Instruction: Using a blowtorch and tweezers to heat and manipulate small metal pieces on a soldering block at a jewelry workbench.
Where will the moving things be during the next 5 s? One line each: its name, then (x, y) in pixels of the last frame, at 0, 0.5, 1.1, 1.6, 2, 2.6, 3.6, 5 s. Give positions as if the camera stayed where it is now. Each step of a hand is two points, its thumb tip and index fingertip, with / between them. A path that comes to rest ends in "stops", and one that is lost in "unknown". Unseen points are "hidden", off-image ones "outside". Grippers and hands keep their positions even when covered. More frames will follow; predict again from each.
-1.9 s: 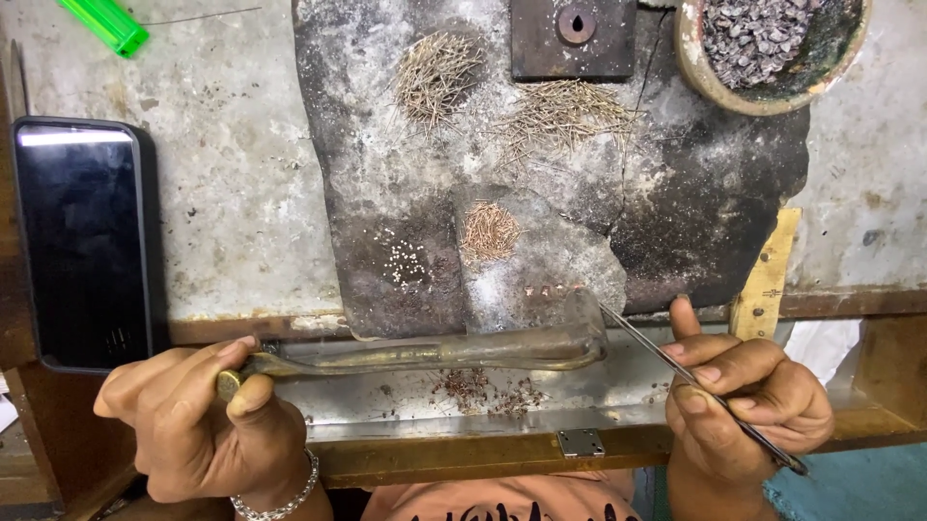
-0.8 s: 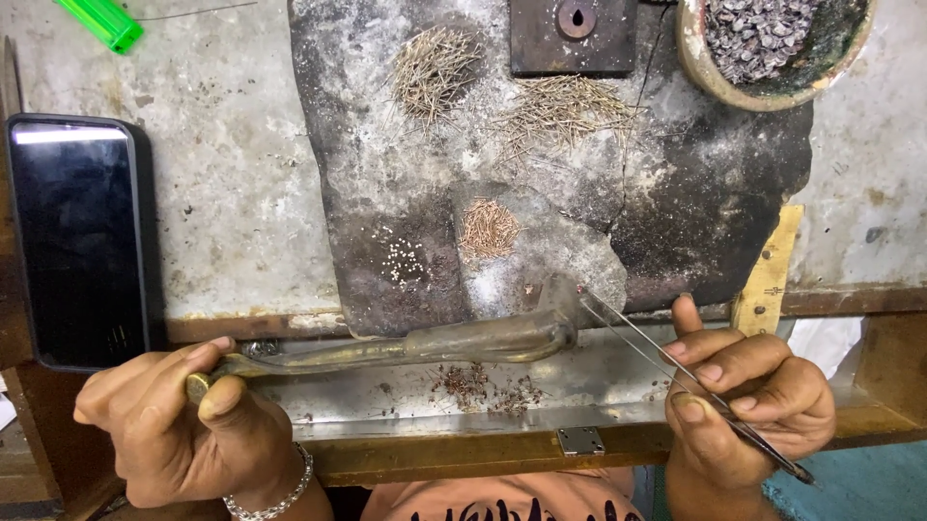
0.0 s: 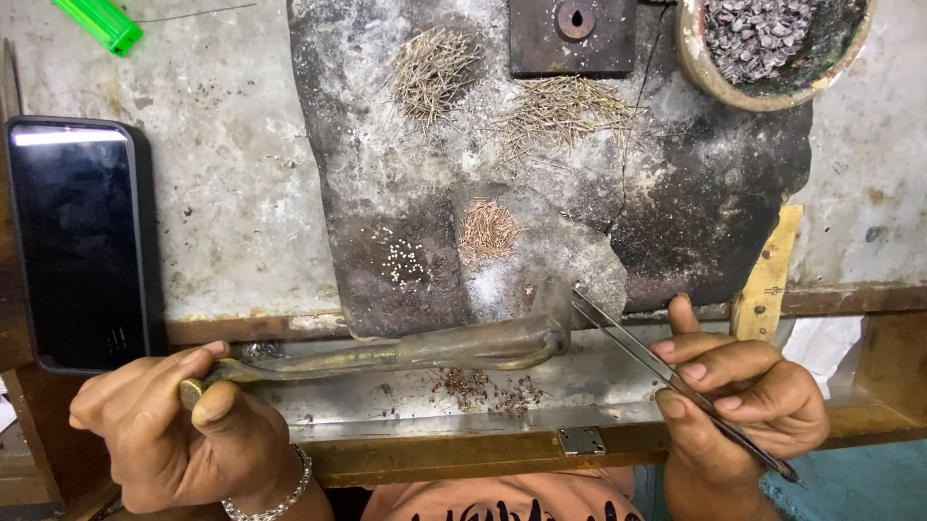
brass blowtorch: (391, 353) (388, 354) (389, 354) (387, 355) (383, 356) (381, 356) (375, 355) (351, 325)
long steel tweezers: (684, 386) (697, 391) (689, 399) (687, 397) (689, 391) (689, 395) (685, 401) (755, 243)
left hand: (212, 400)/(206, 364) (210, 402)/(201, 364) (210, 402)/(203, 363) (204, 404)/(202, 364) (201, 403)/(195, 368) (195, 406)/(191, 371) (192, 404)/(185, 373) (169, 393)/(167, 372)
right hand: (673, 405)/(724, 408) (693, 408)/(748, 415) (682, 413)/(736, 421) (681, 409)/(732, 416) (687, 406)/(734, 416) (684, 409)/(733, 419) (676, 412)/(727, 423) (702, 251)/(763, 263)

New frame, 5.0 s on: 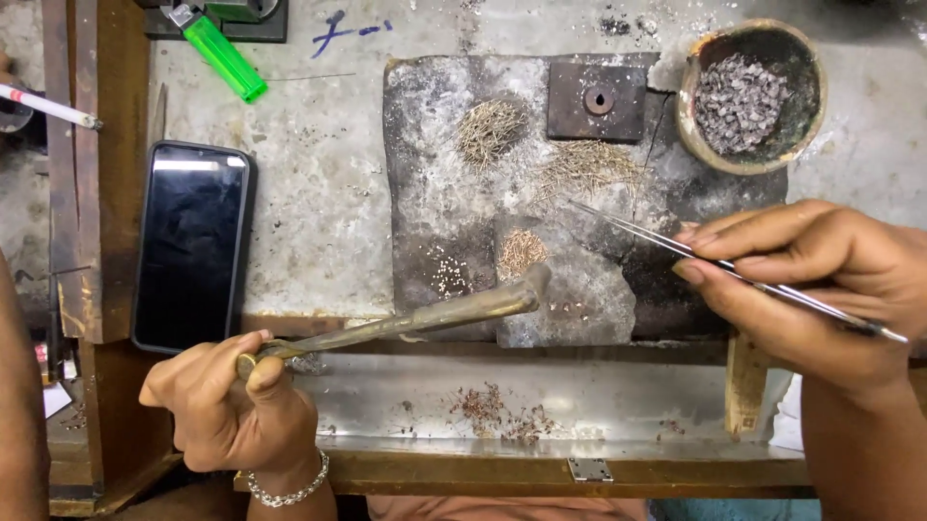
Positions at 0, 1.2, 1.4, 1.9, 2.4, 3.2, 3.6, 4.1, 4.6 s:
brass blowtorch: (403, 324) (417, 357) (415, 360) (415, 371) (416, 369) (415, 372) (417, 373) (399, 374) (384, 370)
long steel tweezers: (736, 274) (685, 363) (687, 365) (690, 367) (689, 367) (689, 369) (689, 370) (690, 368) (699, 415)
left hand: (262, 358)/(254, 347) (278, 362)/(269, 343) (274, 366)/(265, 344) (268, 369)/(262, 347) (267, 368)/(262, 347) (269, 369)/(264, 348) (271, 370)/(265, 348) (250, 367)/(247, 356) (244, 372)/(233, 351)
right hand: (695, 279)/(742, 288) (698, 376)/(730, 381) (700, 379)/(731, 379) (705, 379)/(734, 380) (705, 378)/(732, 380) (706, 385)/(731, 383) (704, 383)/(731, 382) (705, 383)/(732, 383) (725, 422)/(723, 417)

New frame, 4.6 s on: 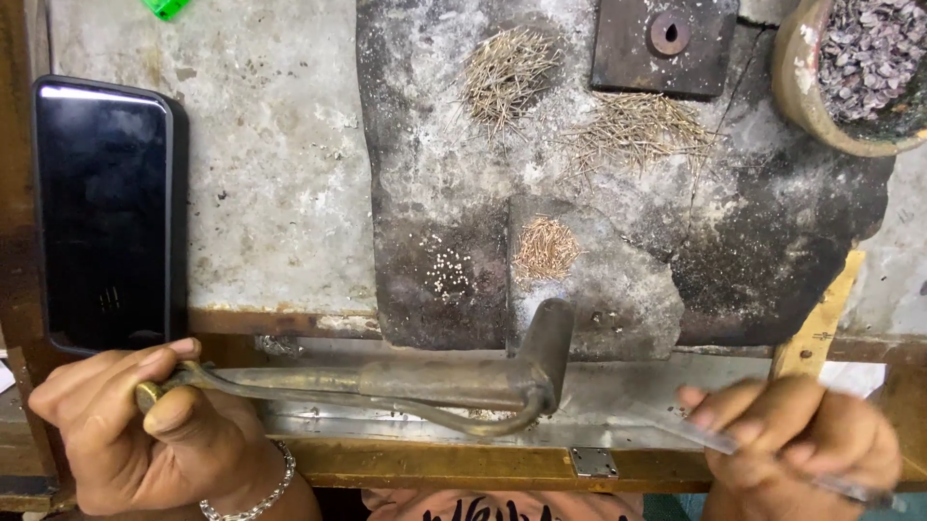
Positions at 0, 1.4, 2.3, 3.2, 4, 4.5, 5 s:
brass blowtorch: (362, 382) (372, 360) stops
long steel tweezers: (746, 452) (847, 266) (840, 398) (839, 339) (738, 400) (847, 338) (840, 337)
left hand: (172, 408)/(166, 365) (184, 397)/(180, 360) stops
right hand: (777, 461)/(781, 462) (800, 243)/(902, 268) (798, 377)/(894, 415) (826, 333)/(905, 339) (781, 454)/(739, 406) (853, 344)/(909, 346) (841, 348)/(920, 349)

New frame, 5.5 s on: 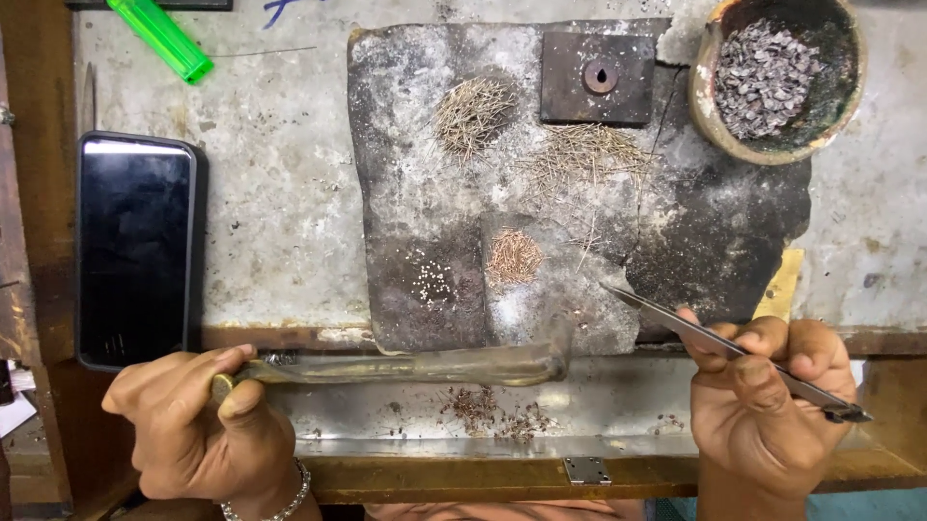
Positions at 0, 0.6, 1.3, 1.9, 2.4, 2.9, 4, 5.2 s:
brass blowtorch: (400, 368) (408, 379) (410, 384) (413, 386) (411, 384) (404, 385) (363, 377) (363, 367)
long steel tweezers: (733, 352) (721, 352) (717, 360) (719, 361) (717, 360) (718, 359) (641, 443) (709, 394)
left hand: (249, 393)/(235, 363) (250, 397)/(243, 365) (248, 403)/(241, 367) (248, 403)/(244, 368) (246, 400)/(245, 364) (235, 400)/(232, 371) (206, 406)/(196, 374) (203, 402)/(196, 378)
right hand: (753, 370)/(796, 368) (741, 372)/(784, 366) (739, 377)/(778, 375) (738, 378)/(775, 375) (739, 377)/(779, 373) (739, 377)/(778, 374) (622, 455)/(661, 453) (723, 457)/(723, 456)

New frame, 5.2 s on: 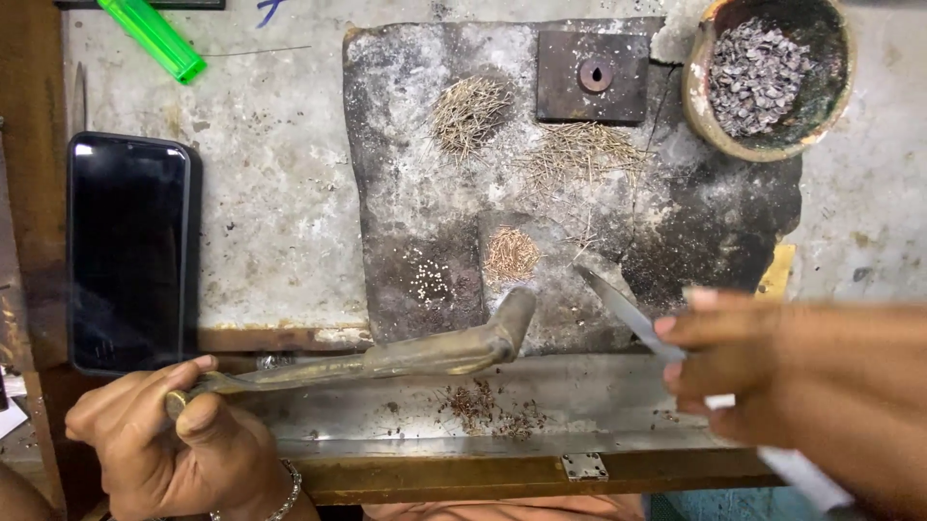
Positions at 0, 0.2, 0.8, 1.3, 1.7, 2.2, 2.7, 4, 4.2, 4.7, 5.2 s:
brass blowtorch: (359, 366) (364, 364) (377, 356) (381, 350) (376, 352) (395, 363) (417, 376) (419, 381) (420, 382) (421, 383) (387, 377)
long steel tweezers: (702, 388) (743, 330) (777, 361) (729, 342) (731, 341) (726, 360) (714, 356) stops
left hand: (198, 403)/(191, 379) (203, 405)/(192, 377) (217, 403)/(205, 380) (225, 391)/(213, 367) (223, 391)/(209, 368) (236, 397)/(227, 367) (261, 398)/(251, 363) (256, 403)/(246, 368) (258, 402)/(247, 368) (256, 403)/(245, 367) (221, 409)/(207, 379)
right hand: (716, 449)/(716, 449) (684, 350)/(698, 348) (793, 378)/(849, 380) (740, 346)/(777, 360) (745, 343)/(784, 353) (738, 376)/(774, 390) (725, 372)/(765, 378) (731, 370)/(766, 367) stops

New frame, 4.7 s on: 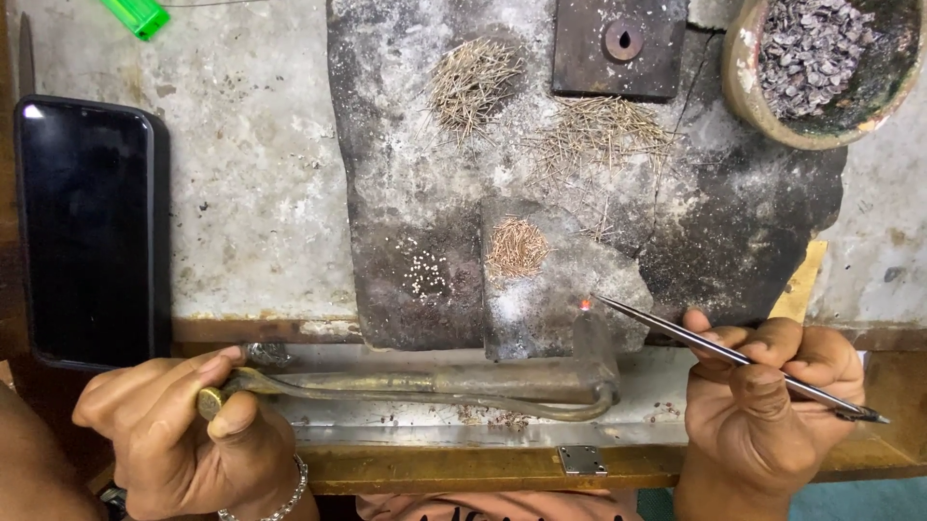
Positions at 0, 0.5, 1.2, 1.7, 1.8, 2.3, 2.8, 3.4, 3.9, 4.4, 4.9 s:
brass blowtorch: (420, 384) (383, 376) (366, 371) (359, 362) (364, 361) (364, 359) stops
long steel tweezers: (739, 357) (739, 358) (688, 452) (774, 457) (818, 408) (806, 266) (793, 261) (790, 261) (787, 373) (826, 322) (791, 290)
left hand: (236, 411)/(227, 364) (197, 415)/(185, 377) (179, 412)/(170, 374) (180, 416)/(168, 379) (180, 411)/(172, 375) (185, 406)/(178, 371) (188, 395)/(177, 368) (189, 399)/(177, 367) stops
right hand: (753, 376)/(793, 372) (753, 374)/(789, 371) (696, 450)/(717, 455) (798, 486)/(812, 455) (854, 443)/(892, 414) (804, 271)/(848, 264) (787, 260)/(844, 252) (794, 269)/(848, 258) (765, 410)/(839, 428) (828, 330)/(889, 332) (793, 295)/(865, 289)

